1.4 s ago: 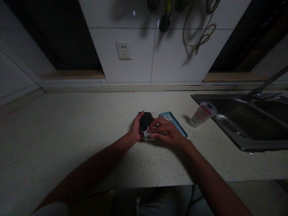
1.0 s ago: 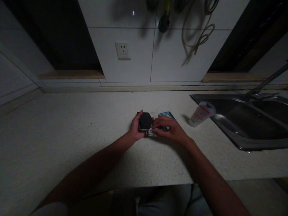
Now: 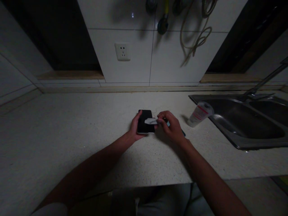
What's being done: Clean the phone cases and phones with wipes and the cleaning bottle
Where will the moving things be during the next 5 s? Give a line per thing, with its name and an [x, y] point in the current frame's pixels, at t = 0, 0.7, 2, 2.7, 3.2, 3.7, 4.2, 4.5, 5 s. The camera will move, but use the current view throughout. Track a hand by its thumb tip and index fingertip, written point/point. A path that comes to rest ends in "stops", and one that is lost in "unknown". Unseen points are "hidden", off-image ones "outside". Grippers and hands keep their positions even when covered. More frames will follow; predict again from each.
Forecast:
black smartphone: [146, 122] [154, 127] [160, 125] [159, 122] [162, 123] stops
light blue phone case: [172, 122] [172, 122] [161, 130] [159, 126] [163, 125] stops
left hand: [143, 111]/[151, 114] [152, 118]/[157, 121] [156, 120]/[156, 125] [154, 118]/[152, 118] [157, 122]/[153, 125] [158, 123]/[153, 126] [157, 121]/[155, 125] [162, 134]/[161, 124] [163, 133]/[161, 126]
right hand: [159, 119]/[159, 121] [177, 109]/[179, 114] [163, 120]/[163, 124] [160, 121]/[164, 124] [160, 119]/[161, 122] [159, 120]/[159, 123] [160, 118]/[161, 122] stops

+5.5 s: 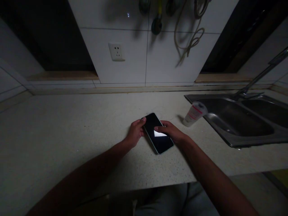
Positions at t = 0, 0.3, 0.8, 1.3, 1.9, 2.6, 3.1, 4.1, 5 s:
black smartphone: [158, 133] [157, 133] [157, 128] [155, 133] [153, 133] [153, 133] [153, 133] [147, 127] [146, 131]
light blue phone case: [158, 133] [157, 134] [157, 129] [155, 133] [153, 134] [153, 134] [153, 134] [147, 128] [146, 131]
left hand: [148, 118]/[147, 123] [148, 118]/[147, 122] [148, 124]/[149, 121] [146, 127]/[147, 122] [143, 123]/[145, 120] [141, 124]/[142, 125] [141, 125]/[143, 125] [144, 117]/[152, 120] [144, 117]/[153, 120]
right hand: [155, 129]/[154, 130] [154, 129]/[153, 130] [155, 123]/[158, 127] [152, 127]/[159, 130] [164, 120]/[163, 122] [159, 123]/[158, 123] [159, 124]/[157, 123] [161, 119]/[160, 116] [158, 124]/[157, 121]

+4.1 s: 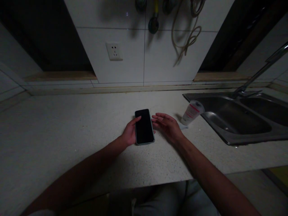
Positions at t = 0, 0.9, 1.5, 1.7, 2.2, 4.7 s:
left hand: [141, 117]/[150, 120] [141, 116]/[151, 119] [135, 114]/[150, 117] [134, 113]/[150, 117] [134, 113]/[150, 117] [130, 114]/[144, 114]
right hand: [159, 118]/[157, 115] [155, 123]/[155, 121] [148, 132]/[148, 121] [145, 137]/[147, 118] [144, 138]/[146, 119] [152, 125]/[150, 133]

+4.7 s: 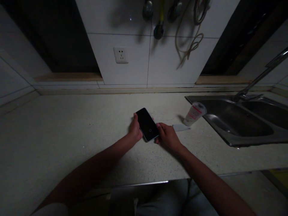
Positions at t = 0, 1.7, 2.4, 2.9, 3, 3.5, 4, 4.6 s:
black smartphone: [147, 124] [152, 121] [152, 123] [152, 123] [150, 123] [149, 124] [150, 123] [151, 124]
light blue phone case: [147, 125] [154, 119] [152, 120] [150, 119] stops
left hand: [135, 114]/[147, 115] [157, 123]/[149, 114] [154, 127]/[149, 117] [151, 126]/[149, 115] [149, 122]/[148, 116] stops
right hand: [156, 124]/[154, 132] [157, 128]/[153, 126] [154, 131]/[151, 130] [153, 132]/[152, 127] [152, 134]/[150, 126] [151, 132]/[149, 126] [156, 131]/[152, 124] [158, 133]/[152, 127]

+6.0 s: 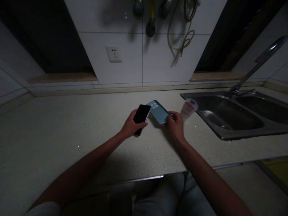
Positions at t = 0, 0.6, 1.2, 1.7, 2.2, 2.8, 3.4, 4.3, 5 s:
black smartphone: [141, 119] [137, 116] [135, 117] [131, 120] stops
light blue phone case: [159, 112] [154, 118] [153, 120] [146, 120] stops
translucent cleaning bottle with pink label: [189, 109] [189, 109] [189, 109] [189, 109] [189, 109] [187, 110] [160, 118] [162, 122] [166, 120]
left hand: [147, 123]/[140, 110] [139, 123]/[134, 113] [138, 121]/[130, 112] [139, 121]/[131, 112] [150, 133]/[151, 127] [150, 130]/[152, 127] [152, 127]/[150, 120] [155, 131]/[154, 131] [158, 134]/[158, 130]
right hand: [168, 116]/[167, 112] [160, 123]/[159, 120] [160, 125]/[158, 122] [158, 126]/[156, 124] [161, 121]/[158, 119] [183, 110]/[187, 112] [165, 116]/[165, 114] [164, 117]/[163, 120] [171, 111]/[169, 113]

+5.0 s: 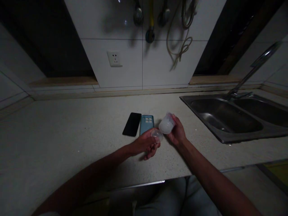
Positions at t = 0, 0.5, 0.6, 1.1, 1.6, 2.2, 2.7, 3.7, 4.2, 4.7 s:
white wipe: [180, 127] [180, 127] [180, 127] [171, 129] [156, 132] [157, 134] [157, 134] [152, 138] [150, 144] [151, 146]
translucent cleaning bottle with pink label: [166, 124] [192, 117] [193, 116] [190, 121] [186, 120] [178, 118] [174, 122] [182, 119] [179, 120] [174, 124]
left hand: [159, 138]/[159, 134] [160, 134]/[160, 130] [164, 134]/[160, 131] [168, 127]/[167, 127] [149, 126]/[150, 126] [154, 131]/[157, 126] [153, 128]/[159, 125] [152, 123]/[156, 126] [156, 132]/[154, 131] [157, 134]/[152, 133]
right hand: [172, 115]/[170, 117] [201, 114]/[197, 114] [202, 115]/[198, 114] [199, 116]/[195, 116] unknown

